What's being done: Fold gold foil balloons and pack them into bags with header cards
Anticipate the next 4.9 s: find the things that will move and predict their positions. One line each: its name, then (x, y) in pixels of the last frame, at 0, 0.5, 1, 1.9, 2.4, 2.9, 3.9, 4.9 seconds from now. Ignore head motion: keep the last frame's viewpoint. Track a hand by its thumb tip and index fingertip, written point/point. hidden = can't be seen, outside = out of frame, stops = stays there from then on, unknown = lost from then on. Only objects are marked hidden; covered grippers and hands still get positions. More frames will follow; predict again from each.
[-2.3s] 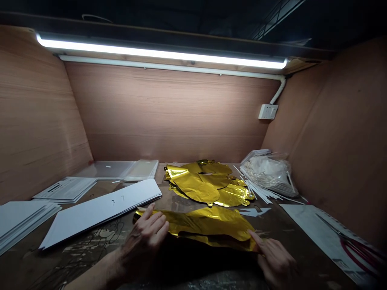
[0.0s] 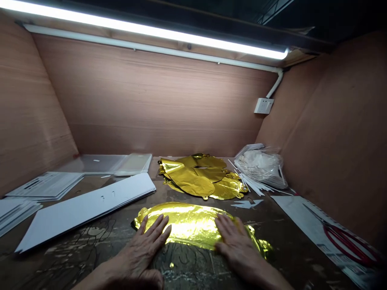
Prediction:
gold foil balloon: (197, 226) (198, 230) (201, 227) (203, 226) (201, 237) (187, 224) (172, 223) (181, 223)
left hand: (160, 286)/(173, 228) (169, 261)/(170, 219) (231, 277)/(235, 247) (229, 266)/(234, 244) (216, 266)/(224, 255) (183, 230)/(188, 230) (158, 210)/(152, 211) (173, 204)/(169, 207)
right hand: (213, 247)/(211, 221) (246, 252)/(240, 227) (250, 236)/(246, 224) (241, 230)/(240, 227) unknown

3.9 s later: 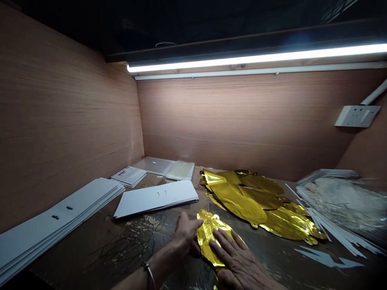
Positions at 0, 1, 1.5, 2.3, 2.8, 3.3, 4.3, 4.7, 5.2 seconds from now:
gold foil balloon: (218, 240) (230, 244) (217, 206) (222, 258) (223, 252) (223, 252) (228, 248) stops
left hand: (204, 220)/(197, 219) (222, 220)/(216, 222) (210, 186)/(212, 186) (211, 251)/(213, 257) (206, 248)/(205, 240) (205, 238)/(206, 233) outside/(222, 249) (216, 253)/(219, 258) (215, 252)/(219, 255)
right hand: (219, 274)/(209, 241) (230, 200)/(226, 205) unknown

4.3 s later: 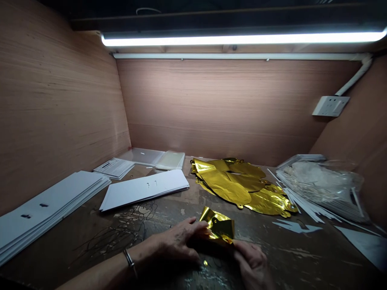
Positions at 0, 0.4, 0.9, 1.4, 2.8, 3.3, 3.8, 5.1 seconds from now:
gold foil balloon: (218, 228) (217, 229) (217, 230) (215, 231) (199, 239) hidden hidden hidden
white header card: (145, 188) (145, 188) (145, 188) (145, 188) (145, 188) (149, 187) (186, 229) (236, 245)
left hand: (201, 269)/(212, 229) (207, 233)/(210, 237) (205, 232)/(209, 235) (194, 233)/(201, 230) (197, 227)/(205, 226) (149, 204)/(152, 190) (174, 237)/(184, 228) (220, 254)/(224, 233)
right hand: (233, 250)/(225, 248) (232, 238)/(228, 243) (235, 239)/(230, 246) (231, 240)/(228, 240) unknown

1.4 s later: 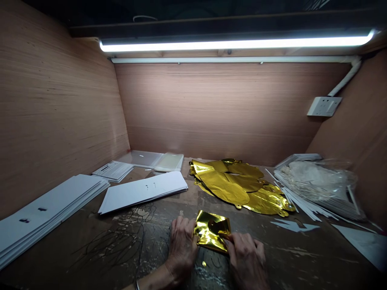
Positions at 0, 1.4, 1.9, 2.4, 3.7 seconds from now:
gold foil balloon: (213, 231) (197, 239) hidden hidden hidden
white header card: (144, 191) (144, 191) (147, 189) (183, 230) (232, 244)
left hand: (193, 233)/(199, 231) (194, 228)/(202, 226) (147, 206)/(151, 192) (172, 238)/(182, 229) (218, 254)/(222, 233)

